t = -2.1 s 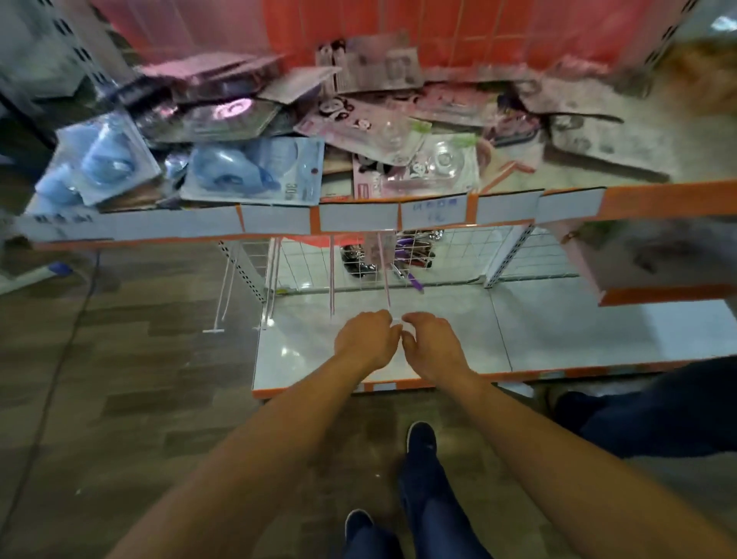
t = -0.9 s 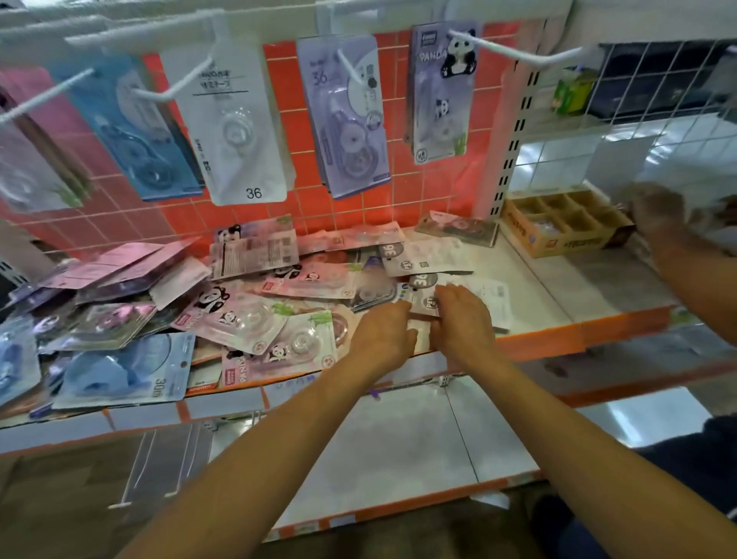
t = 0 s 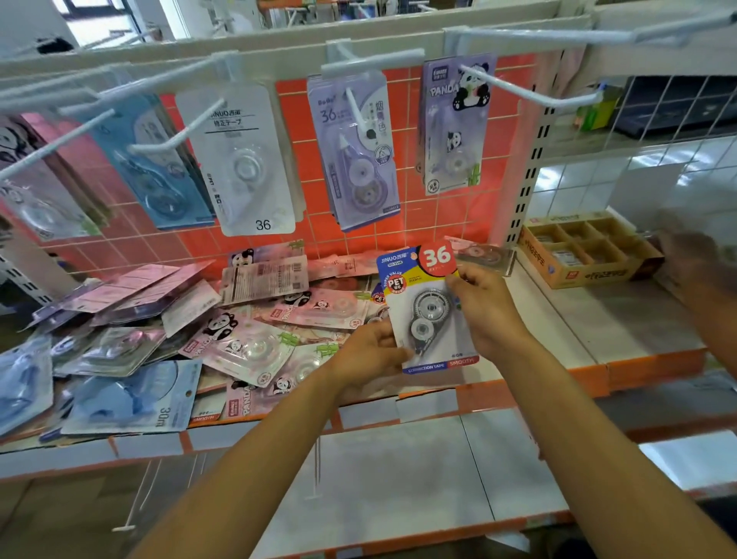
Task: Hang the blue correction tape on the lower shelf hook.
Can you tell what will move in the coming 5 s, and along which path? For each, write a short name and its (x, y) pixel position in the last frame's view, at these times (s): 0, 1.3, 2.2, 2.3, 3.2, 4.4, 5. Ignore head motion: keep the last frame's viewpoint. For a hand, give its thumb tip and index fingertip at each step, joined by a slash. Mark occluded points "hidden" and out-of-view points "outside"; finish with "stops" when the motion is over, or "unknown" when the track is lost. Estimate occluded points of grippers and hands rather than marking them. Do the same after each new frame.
blue PET correction tape pack with red 36: (427, 309) (258, 398) (205, 549) (217, 549) (271, 507) (275, 403) (277, 399)
left hand: (411, 356)/(421, 338) (226, 459)/(237, 447) outside outside (261, 526)/(267, 517) unknown
right hand: (446, 277)/(431, 284) (259, 353)/(245, 351) (200, 505)/(194, 510) (212, 506)/(213, 507) (268, 493)/(267, 499) (280, 384)/(289, 378) unknown

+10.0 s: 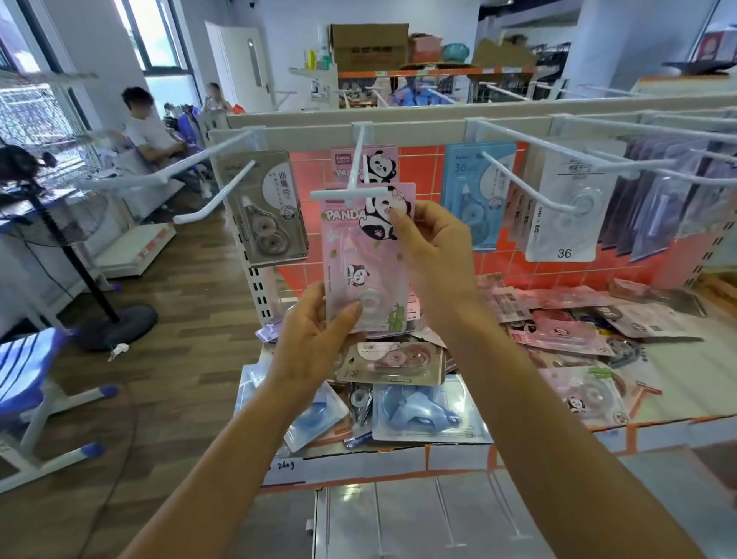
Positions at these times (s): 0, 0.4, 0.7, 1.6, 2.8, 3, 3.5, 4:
pink panda correction tape pack: (368, 256) (365, 207) (364, 202) (372, 192) stops
pink panda correction tape pack: (582, 395) (582, 395) (582, 395) (538, 393) (564, 359) (548, 353) (472, 337) (434, 307)
left hand: (360, 302)/(357, 282) (362, 238)/(361, 239) (358, 252)/(362, 261) (528, 370)/(513, 356) (546, 370)/(525, 340) (520, 360)/(505, 330) (443, 351)/(458, 341) (400, 317)/(412, 307)
right hand: (390, 211)/(383, 221) (393, 221)/(392, 220) (394, 240)/(395, 238) (552, 366)/(534, 347) (584, 345)/(584, 344) (571, 334)/(579, 338) (502, 320)/(502, 320) (470, 292)/(463, 288)

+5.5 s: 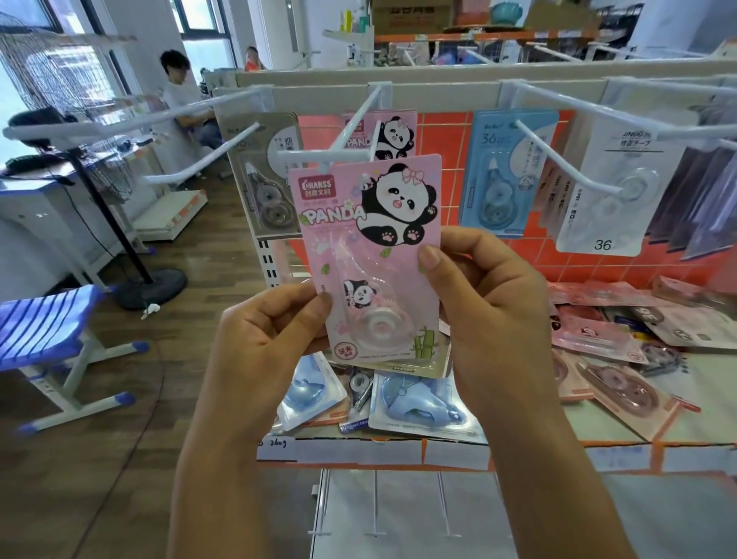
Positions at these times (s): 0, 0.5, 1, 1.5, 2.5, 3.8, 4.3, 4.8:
pink panda correction tape pack: (373, 259) (367, 256) (382, 200) (380, 175) stops
pink panda correction tape pack: (594, 338) (594, 338) (594, 338) (594, 338) (594, 338) (569, 334) (581, 327) (542, 347)
left hand: (326, 302)/(339, 285) (333, 313)/(352, 297) (354, 237)/(362, 239) (358, 227)/(364, 232) (523, 316)/(521, 311) (569, 360)/(564, 351) (577, 358)/(581, 337) (590, 376)/(565, 328)
right hand: (419, 253)/(411, 236) (414, 244)/(403, 231) (411, 178)/(407, 182) (407, 171)/(412, 179) (536, 325)/(525, 318) (586, 352)/(570, 339) (583, 343)/(579, 333) (550, 313)/(531, 319)

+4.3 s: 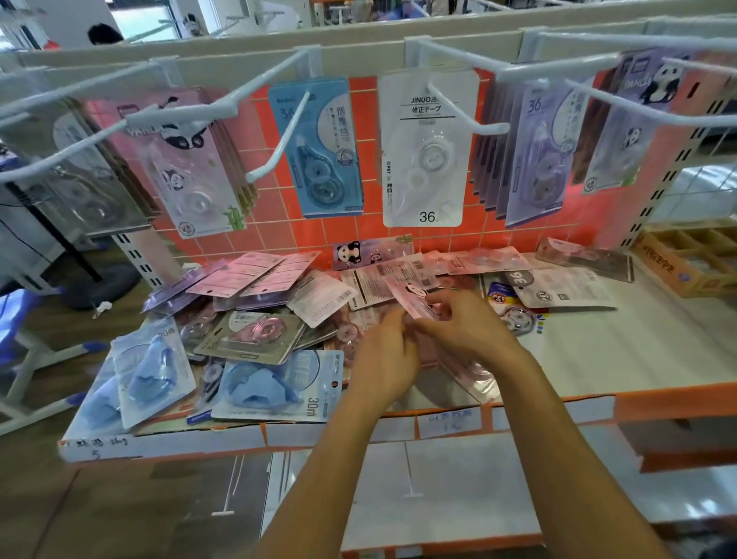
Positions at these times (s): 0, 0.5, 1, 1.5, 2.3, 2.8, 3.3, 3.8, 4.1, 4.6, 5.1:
pink panda correction tape pack: (417, 301) (358, 325) (284, 330) (211, 318) (82, 309) (44, 270) (82, 255) (172, 178) (184, 164) stops
left hand: (405, 333)/(414, 312) (379, 353)/(376, 306) (276, 383)/(278, 344) (202, 377)/(206, 350) (86, 377)/(77, 347) (59, 344)/(33, 308) (87, 316)/(68, 285) (161, 219)/(165, 225) (178, 222)/(181, 231) (230, 308)/(238, 300) (231, 351)/(242, 342)
right hand: (409, 317)/(416, 307) (352, 294)/(343, 300) (312, 301)/(309, 280) (245, 304)/(235, 292) (92, 267)/(64, 271) (46, 221)/(26, 227) (103, 213)/(92, 213) (193, 145)/(200, 151) (205, 145)/(220, 152) (259, 301)/(261, 290) (252, 325)/(261, 328)

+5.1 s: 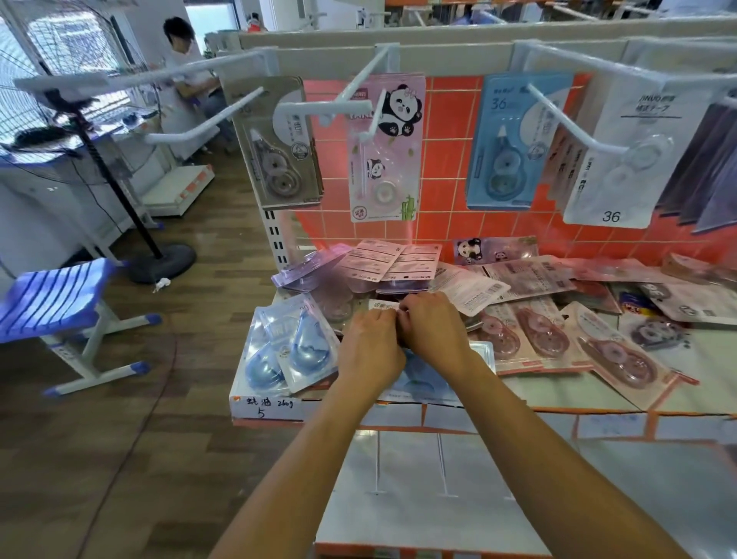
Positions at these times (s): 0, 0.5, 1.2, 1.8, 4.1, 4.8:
gray-brown correction tape pack: (386, 311) (383, 327) (360, 329) (300, 309) (268, 147) (272, 145)
left hand: (389, 330)/(395, 323) (380, 335)/(388, 319) (374, 317)/(389, 323) (311, 363)/(325, 329) (255, 200)/(247, 193) (286, 310)/(274, 301)
right hand: (402, 307)/(405, 312) (392, 321)/(411, 324) (376, 290)/(383, 306) (345, 237)/(336, 242) (293, 112)/(304, 131) (322, 304)/(323, 306)

